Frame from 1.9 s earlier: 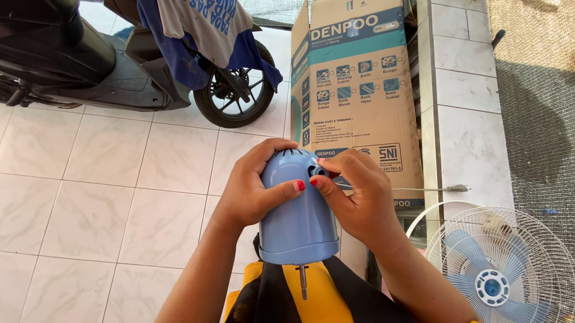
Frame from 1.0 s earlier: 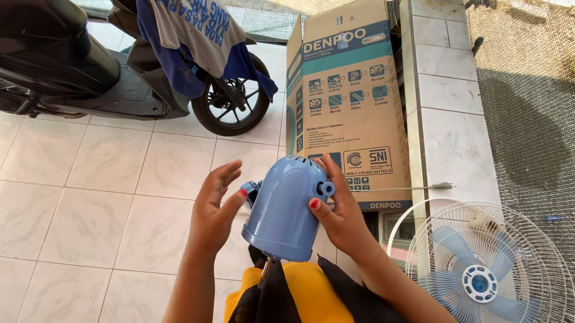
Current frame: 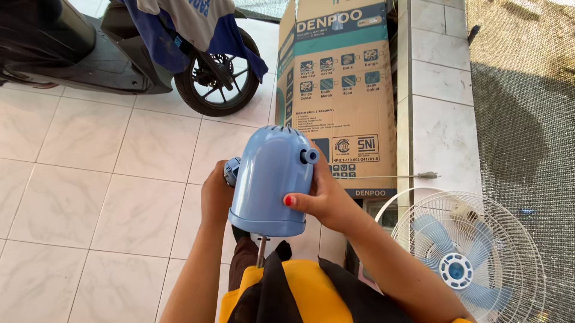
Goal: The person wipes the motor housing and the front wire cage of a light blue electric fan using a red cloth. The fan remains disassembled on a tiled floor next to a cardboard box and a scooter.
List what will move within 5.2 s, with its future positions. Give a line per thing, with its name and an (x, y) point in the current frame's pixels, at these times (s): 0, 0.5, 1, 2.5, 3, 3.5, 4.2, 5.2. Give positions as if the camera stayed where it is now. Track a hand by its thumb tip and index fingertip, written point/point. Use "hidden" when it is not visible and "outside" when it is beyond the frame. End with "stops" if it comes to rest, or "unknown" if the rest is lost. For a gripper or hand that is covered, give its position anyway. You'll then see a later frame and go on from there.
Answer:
light blue stand fan with motor housing: (273, 182) (285, 178) (297, 180) (288, 156) (266, 169) (277, 173) (297, 260) (297, 260)
left hand: (245, 178)/(234, 165) (249, 186)/(233, 169) (258, 185)/(247, 167) (256, 182)/(224, 166) (247, 184)/(231, 167) (244, 197)/(227, 171) (274, 240)/(262, 218) (295, 287)/(293, 266)
right hand: (290, 199)/(297, 138) (303, 187)/(295, 126) (293, 185)/(326, 121) (280, 170)/(306, 98) (264, 203)/(269, 109) (289, 195)/(308, 123) (341, 285)/(335, 245) outside

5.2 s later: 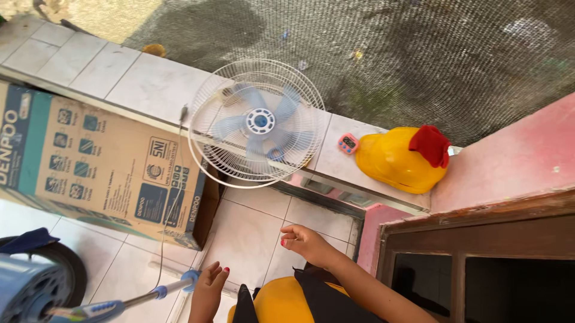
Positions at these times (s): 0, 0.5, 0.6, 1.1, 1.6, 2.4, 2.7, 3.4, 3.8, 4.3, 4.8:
light blue stand fan with motor housing: (31, 289) (31, 289) (31, 289) (31, 289) (31, 289) (23, 260) (30, 258) (75, 258) (40, 276) (85, 266) (58, 274)
red cloth: (430, 145) (430, 145) (430, 145) (412, 137) (296, 213) outside outside outside outside outside outside
left hand: (225, 270)/(217, 264) (294, 213)/(285, 211) (305, 205)/(295, 202) (327, 184)/(318, 181) (286, 227)/(283, 216) outside outside outside/(20, 315) outside outside/(41, 261) outside/(6, 271)
right hand: (286, 244)/(283, 232) (374, 170)/(387, 152) (392, 161)/(413, 141) (412, 144)/(413, 136) (312, 203)/(291, 196) (14, 281)/outside outside outside outside/(10, 259) outside outside

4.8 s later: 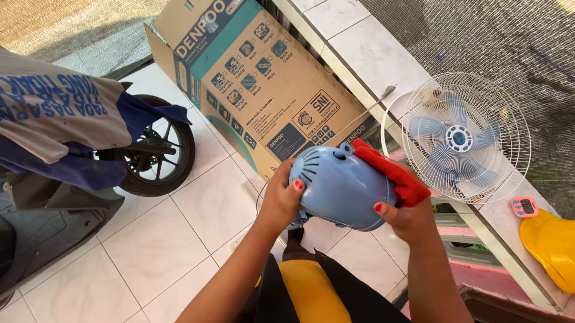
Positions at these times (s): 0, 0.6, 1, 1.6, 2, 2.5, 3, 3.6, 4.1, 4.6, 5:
light blue stand fan with motor housing: (342, 189) (335, 199) (333, 199) (326, 201) (321, 204) (316, 202) (327, 203) (320, 203) (328, 202) (330, 200) (337, 203)
red cloth: (395, 175) (382, 185) (377, 186) (376, 192) (341, 187) (337, 188) (364, 200) (350, 211) (351, 179) (341, 159) (393, 197)
left hand: (301, 181)/(305, 165) (333, 213)/(322, 157) (332, 209)/(316, 159) (320, 190)/(314, 163) (326, 194)/(320, 163) (319, 186)/(315, 161) (328, 188)/(330, 167) (327, 194)/(332, 171) (325, 190)/(328, 167) (327, 185)/(333, 166) (328, 186)/(333, 166)
right hand: (372, 209)/(364, 152) (365, 209)/(364, 167) (369, 206)/(369, 177) (369, 209)/(372, 182) (337, 212)/(334, 177) (330, 215)/(334, 172) (349, 222)/(360, 190) (335, 240)/(342, 208) (342, 189)/(344, 162) (341, 151)/(325, 164) (399, 198)/(391, 184)

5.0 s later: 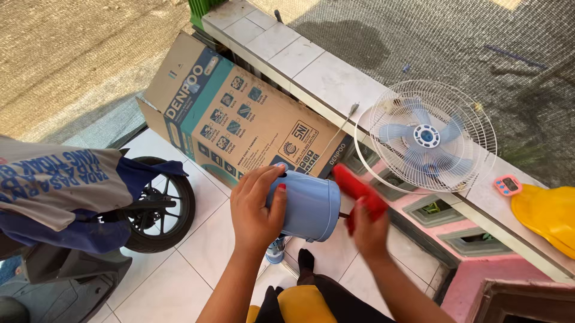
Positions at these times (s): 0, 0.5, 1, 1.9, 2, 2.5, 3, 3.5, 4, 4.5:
light blue stand fan with motor housing: (304, 205) (313, 206) (312, 205) (305, 207) (309, 202) (310, 198) (314, 202) (310, 210) (295, 197) (298, 200)
red cloth: (359, 193) (357, 212) (358, 206) (331, 204) (320, 225) (321, 227) (317, 231) (314, 167) (305, 190) (296, 195)
left hand: (281, 188)/(281, 170) (292, 191)/(289, 171) (294, 192)/(291, 171) (288, 188)/(288, 168) (288, 189)/(287, 169) (286, 190)/(287, 168) (285, 188)/(290, 170) (291, 198)/(288, 176) (272, 182)/(278, 162) (259, 183)/(280, 157)
right hand: (363, 192)/(356, 182) (346, 199)/(343, 200) (347, 193)/(350, 197) (330, 223)/(325, 207) (320, 246)/(315, 233) (322, 247)/(316, 231) (311, 248)/(304, 231) (311, 175)/(303, 177) (296, 226)/(292, 189) (287, 229)/(282, 192)

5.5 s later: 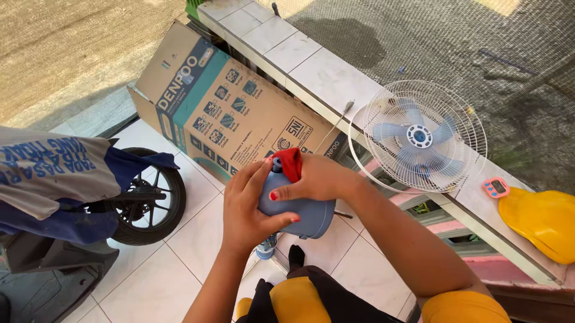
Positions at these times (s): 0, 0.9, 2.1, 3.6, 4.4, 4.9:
light blue stand fan with motor housing: (297, 204) (315, 203) (307, 185) (293, 204) (300, 216) (301, 213)
red cloth: (288, 163) (329, 150) (295, 210) (315, 186) (271, 170) (295, 141)
left hand: (297, 217)/(267, 164) (302, 215)/(272, 193) (287, 229)/(270, 222) (287, 195)/(272, 168) (295, 213)/(272, 185) (294, 213)/(273, 186)
right hand: (276, 199)/(279, 170) (322, 157)/(302, 150) (299, 242)/(275, 212) (309, 193)/(309, 172) (274, 178)/(277, 164) (295, 149)/(289, 138)

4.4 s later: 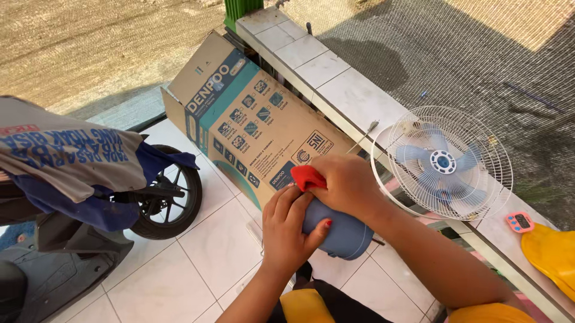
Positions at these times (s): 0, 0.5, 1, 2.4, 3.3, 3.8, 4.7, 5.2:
light blue stand fan with motor housing: (332, 224) (334, 221) (333, 221) (334, 225) (319, 219) (335, 216) (335, 213) (327, 210)
red cloth: (307, 177) (335, 152) (322, 173) (348, 160) (331, 211) (313, 247) (340, 167) (387, 217)
left hand: (328, 221)/(309, 191) (327, 221)/(309, 193) (328, 219)/(311, 190) (327, 221)/(308, 192) (310, 217)/(304, 186) (298, 213)/(313, 186) (346, 231)/(312, 182) (331, 225)/(300, 176)
right hand: (309, 185)/(314, 172) (334, 159)/(328, 149) (323, 181)/(315, 166) (358, 145)/(345, 142) (321, 240)/(325, 192) (297, 264)/(290, 242) (331, 175)/(318, 184) (397, 205)/(378, 202)

